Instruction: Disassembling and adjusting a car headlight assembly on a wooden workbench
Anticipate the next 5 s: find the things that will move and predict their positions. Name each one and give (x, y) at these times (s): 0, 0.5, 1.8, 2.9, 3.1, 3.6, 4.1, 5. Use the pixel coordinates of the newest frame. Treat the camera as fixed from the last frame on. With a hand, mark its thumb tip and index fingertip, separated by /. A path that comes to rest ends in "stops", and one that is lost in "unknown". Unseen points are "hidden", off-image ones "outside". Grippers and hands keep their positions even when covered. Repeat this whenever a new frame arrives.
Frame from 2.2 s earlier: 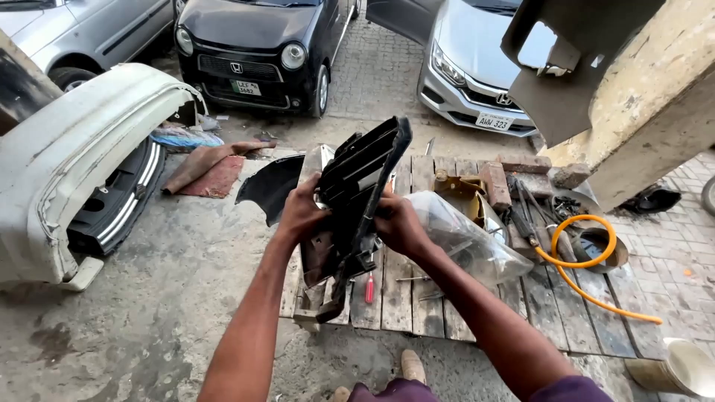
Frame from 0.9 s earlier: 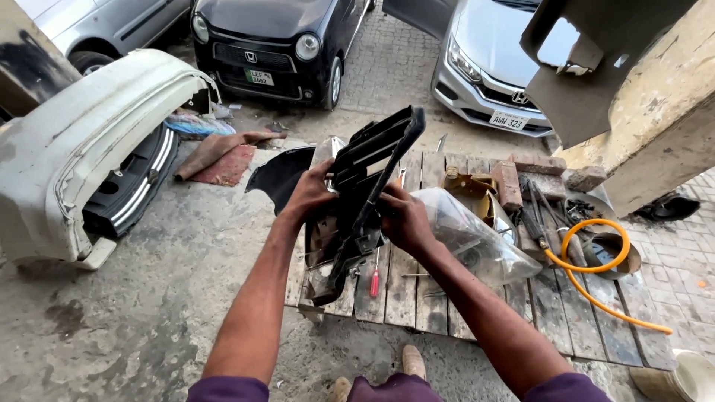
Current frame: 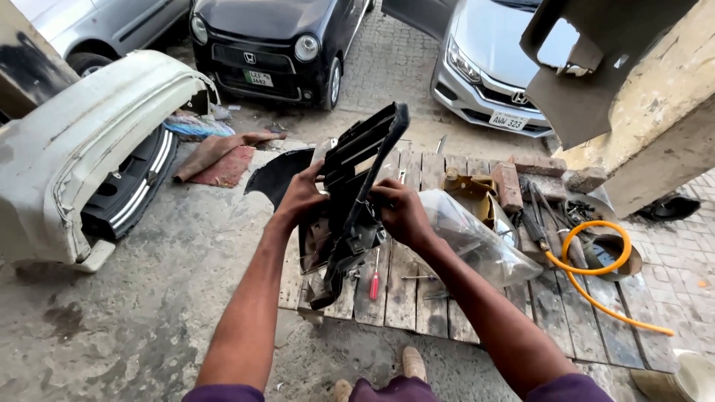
black headlight housing with chrome reflector: (352, 203) (352, 206) (338, 219) (339, 217) (329, 216) (348, 195) (339, 213) (327, 215)
left hand: (333, 203)/(336, 164) (335, 202)/(329, 179) (322, 214)/(327, 171) (321, 218)/(327, 172) (315, 218)/(318, 168) (331, 198)/(318, 176) (321, 210)/(322, 171) (313, 209)/(334, 162)
right hand: (369, 198)/(360, 194) (349, 202)/(349, 204) (358, 209)/(346, 216) (358, 206)/(348, 206) (351, 210)/(339, 206) (353, 197)/(342, 196) (354, 204)/(346, 197) (349, 203)/(345, 196)

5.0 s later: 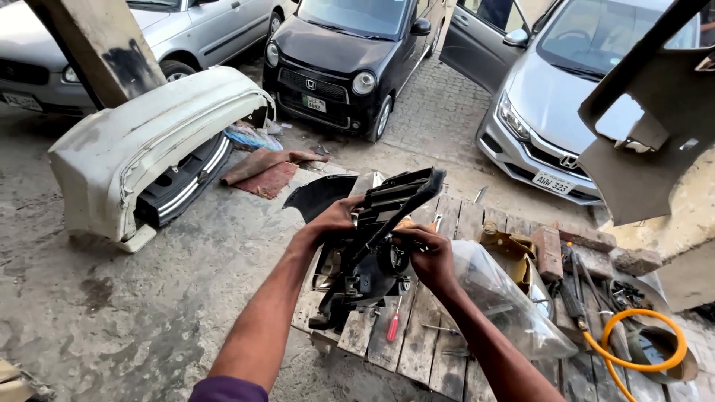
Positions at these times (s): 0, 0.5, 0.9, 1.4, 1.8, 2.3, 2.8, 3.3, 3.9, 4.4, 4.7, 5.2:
black headlight housing with chrome reflector: (369, 246) (377, 240) (381, 234) (377, 231) (384, 228) (387, 230) (381, 236) (377, 232) (383, 236) (381, 236) (387, 232) (380, 232)
small metal hand tool: (402, 237) (410, 231) (415, 227) (409, 222) (415, 215) (416, 217) (417, 220) (417, 222) hidden hidden hidden (413, 226)
left hand: (356, 237)/(384, 196) (365, 231)/(392, 192) (369, 232)/(384, 193) (375, 225)/(377, 192) (373, 226)/(369, 200) (377, 224)/(372, 203) (373, 233)/(371, 192) (365, 229)/(361, 191) (380, 222)/(374, 196) (370, 229)/(368, 190) (376, 223)/(370, 189) (375, 229)/(371, 190)
right hand: (393, 239)/(390, 231) (397, 231)/(395, 223) (401, 227)/(401, 217) (394, 223)/(392, 215) (409, 215)/(408, 206) (390, 219)/(388, 228) (400, 229)/(395, 224) (407, 222)/(401, 215) (387, 230)/(389, 235) (399, 226)/(395, 225) (393, 225)/(392, 230) (399, 224)/(396, 215)

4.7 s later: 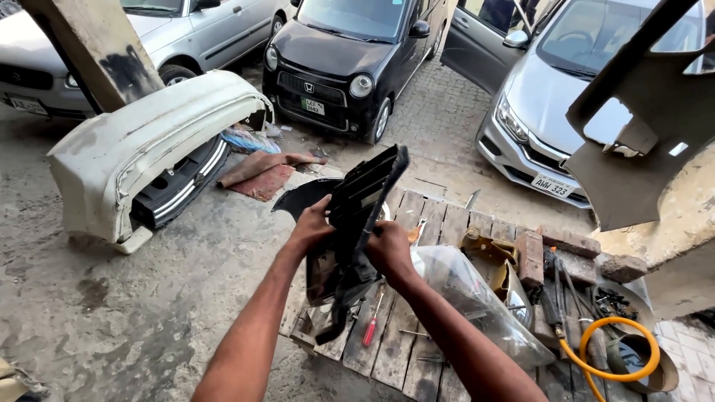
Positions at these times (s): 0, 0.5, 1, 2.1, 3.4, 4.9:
left hand: (341, 230)/(338, 196) (338, 236)/(337, 196) (329, 240)/(333, 197) (348, 228)/(341, 207) (348, 232)/(350, 204) (341, 235)/(346, 203)
right hand: (355, 232)/(354, 238) (363, 231)/(360, 222) (360, 235)/(352, 229) (374, 230)/(369, 232) (373, 231)/(369, 240) (367, 235)/(363, 238)

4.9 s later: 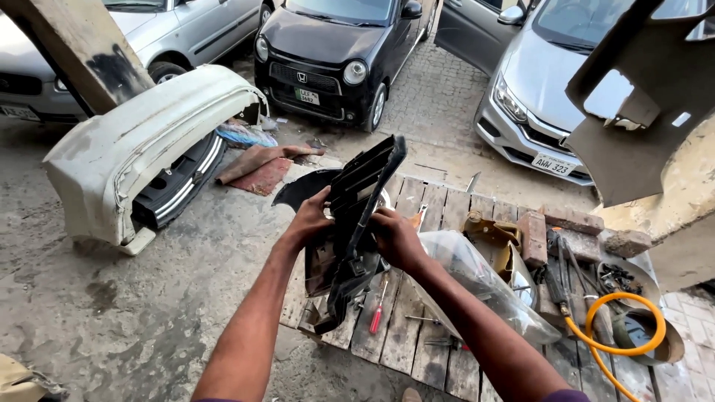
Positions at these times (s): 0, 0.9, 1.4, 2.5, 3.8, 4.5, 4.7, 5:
black headlight housing with chrome reflector: (350, 231) (347, 235) (349, 236) (354, 222) (354, 231) (357, 228) (351, 229) (366, 226)
left hand: (340, 226)/(344, 193) (339, 232)/(343, 189) (340, 231)/(342, 191) (343, 219)/(344, 193) (345, 221)/(349, 195) (351, 221)/(347, 193) (345, 222)/(348, 186) (355, 223)/(348, 197)
right hand: (367, 224)/(363, 227) (367, 227)/(361, 225) (369, 229)/(362, 231) (376, 215)/(370, 211) (369, 223)/(361, 224) (368, 222)/(359, 217) (369, 219)/(363, 224) (388, 208)/(386, 217)

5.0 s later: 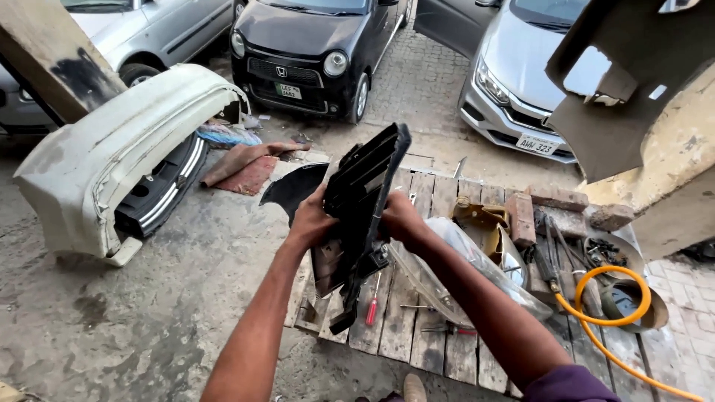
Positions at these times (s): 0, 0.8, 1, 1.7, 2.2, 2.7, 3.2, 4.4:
black headlight housing with chrome reflector: (355, 221) (406, 219) (413, 219) (395, 213) (390, 222) (374, 232) (372, 266) (350, 276)
small metal hand tool: hidden hidden hidden hidden hidden (504, 152) (380, 198) (374, 212)
left hand: (343, 219)/(334, 193) (373, 243)/(366, 200) (367, 225)/(370, 206) (361, 200)/(374, 179) (361, 216)/(368, 188) (365, 214)/(371, 195) (373, 234)/(375, 220) (351, 234)/(358, 223)
right hand: (376, 202)/(374, 210) (424, 165)/(436, 188) (460, 153)/(459, 184) (480, 129)/(463, 157) (476, 134)/(471, 164) (496, 133)/(492, 146) (381, 202)/(387, 202) (386, 223)/(369, 224)

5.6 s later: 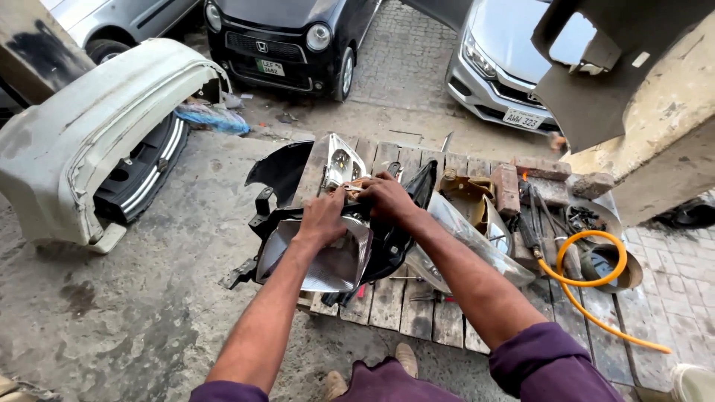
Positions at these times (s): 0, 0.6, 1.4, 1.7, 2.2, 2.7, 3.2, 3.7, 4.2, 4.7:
black headlight housing with chrome reflector: (341, 240) (347, 248) (356, 240) (357, 245) (366, 229) (358, 235) (369, 220) (367, 212) (377, 217) (374, 220)
small metal hand tool: (356, 189) (371, 203) (381, 201) (397, 196) (391, 171) (394, 171) hidden hidden hidden hidden
left hand: (336, 219)/(340, 204) (340, 225)/(354, 211) (342, 214)/(356, 204) (351, 209)/(366, 195) (347, 192)/(366, 189) (355, 208)/(366, 197) (331, 220)/(333, 204) (342, 213)/(328, 184) (450, 343)/(439, 334) unknown
right hand: (362, 214)/(358, 207) (375, 219)/(368, 216) (381, 221)/(378, 216) (394, 217)/(391, 212) (395, 198)/(387, 194) (403, 200)/(388, 192) (403, 203)/(418, 197) (391, 197)/(401, 196) (396, 190)/(403, 192) (394, 191)/(402, 190)

